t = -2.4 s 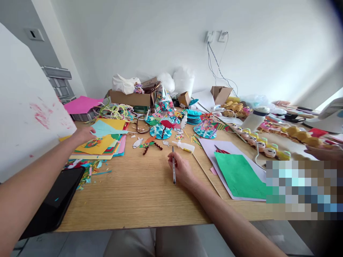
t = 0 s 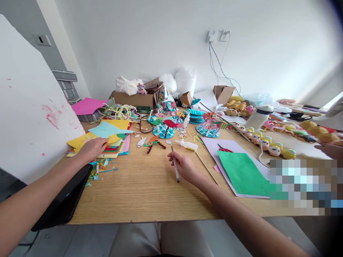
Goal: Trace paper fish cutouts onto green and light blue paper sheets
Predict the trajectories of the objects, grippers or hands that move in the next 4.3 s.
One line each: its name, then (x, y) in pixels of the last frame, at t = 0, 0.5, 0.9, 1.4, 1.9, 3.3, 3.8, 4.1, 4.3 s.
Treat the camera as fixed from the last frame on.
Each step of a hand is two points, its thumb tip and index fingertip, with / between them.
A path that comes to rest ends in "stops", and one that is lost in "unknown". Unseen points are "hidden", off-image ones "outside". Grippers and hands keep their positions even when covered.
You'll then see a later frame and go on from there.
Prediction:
left hand: (107, 145)/(108, 146) (92, 140)/(92, 139) (89, 144)/(90, 141) (105, 153)/(111, 152) unknown
right hand: (174, 161)/(167, 159) (174, 159)/(165, 159) (172, 158)/(168, 157) (135, 152)/(131, 154) (129, 149)/(125, 149) (114, 143)/(116, 138) (116, 144)/(118, 139) (119, 144)/(119, 140) (119, 146)/(120, 141)

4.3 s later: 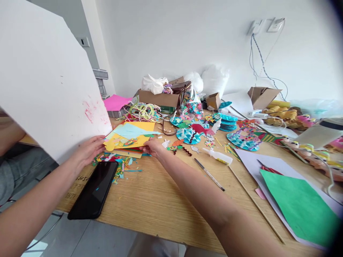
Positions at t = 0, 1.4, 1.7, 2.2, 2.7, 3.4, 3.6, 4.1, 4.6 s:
yellow polka-dot fish cutout: hidden hidden (153, 153) (167, 151) (162, 147) (163, 136) (162, 129) (163, 125) (163, 122)
left hand: (105, 141)/(107, 138) (123, 143)/(122, 135) (155, 149)/(155, 141) (160, 144)/(157, 148) (162, 148)/(158, 148) (163, 132)/(161, 131) (163, 126)/(160, 126) unknown
right hand: (142, 145)/(144, 141) (169, 172)/(162, 171) (162, 158)/(152, 149) (167, 147)/(169, 151) (170, 153)/(171, 153) (178, 187)/(170, 186) (178, 189)/(170, 190) (177, 189)/(174, 193) (182, 186)/(173, 181)

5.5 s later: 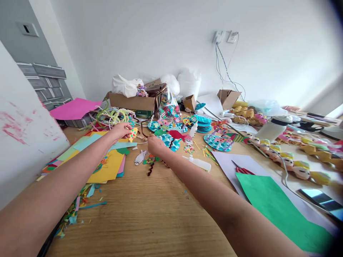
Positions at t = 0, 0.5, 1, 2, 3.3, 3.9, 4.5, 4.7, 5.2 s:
yellow polka-dot fish cutout: (132, 133) (138, 135) (140, 138) stops
peach paper fish cutout: (73, 171) (73, 171) (73, 171) (73, 171) (95, 164) (100, 161) (141, 146) (143, 149) (141, 147)
left hand: (133, 131)/(133, 131) (141, 132)/(139, 131) (141, 134)/(140, 131) (81, 152)/(86, 151) (94, 168)/(101, 153) (99, 165)/(98, 160) (141, 147)/(138, 147) (145, 149)/(142, 147) (142, 146)/(140, 142)

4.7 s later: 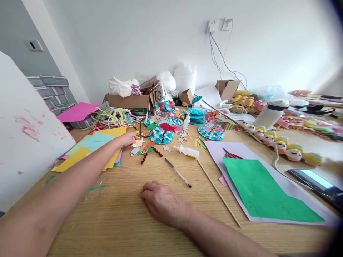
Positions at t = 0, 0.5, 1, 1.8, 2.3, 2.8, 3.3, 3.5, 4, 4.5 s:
white paper fish template: (135, 151) (135, 151) (136, 149) (138, 148) (138, 150) (137, 163) (136, 181) (133, 185) stops
orange multicolored fish cutout: (99, 155) (99, 155) (99, 155) (99, 155) (99, 155) (99, 155) (99, 155) (99, 155) (96, 153) (93, 150)
left hand: (140, 142)/(138, 141) (138, 140)/(136, 137) (139, 151)/(137, 147) (139, 151)/(139, 148) (140, 153)/(141, 147) (127, 145)/(131, 141) (131, 188)/(135, 183) (119, 180)/(121, 173) (104, 154)/(102, 151) (100, 155)/(98, 150)
right hand: (145, 199)/(145, 205) (146, 199)/(146, 205) (145, 200)/(144, 206) (146, 199)/(145, 204) (145, 198)/(145, 204) (146, 197)/(146, 203) (153, 184)/(148, 189) (152, 185)/(147, 190) (152, 188)/(148, 194) (152, 189)/(148, 194)

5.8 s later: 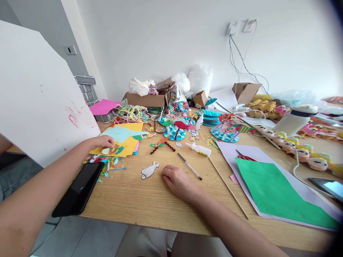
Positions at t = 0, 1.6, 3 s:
orange multicolored fish cutout: (115, 148) (134, 140) (151, 135)
left hand: (116, 148)/(111, 147) (136, 139)/(135, 135) (136, 142)/(141, 142)

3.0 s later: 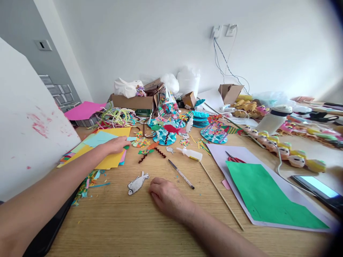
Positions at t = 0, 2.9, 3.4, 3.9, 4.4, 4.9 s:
green paper fish cutout: (126, 146) (140, 143) stops
light blue paper strip: (129, 138) (113, 133) (132, 132) (133, 134) stops
left hand: (123, 150)/(128, 149) (112, 138)/(112, 138) (134, 135)/(134, 136) unknown

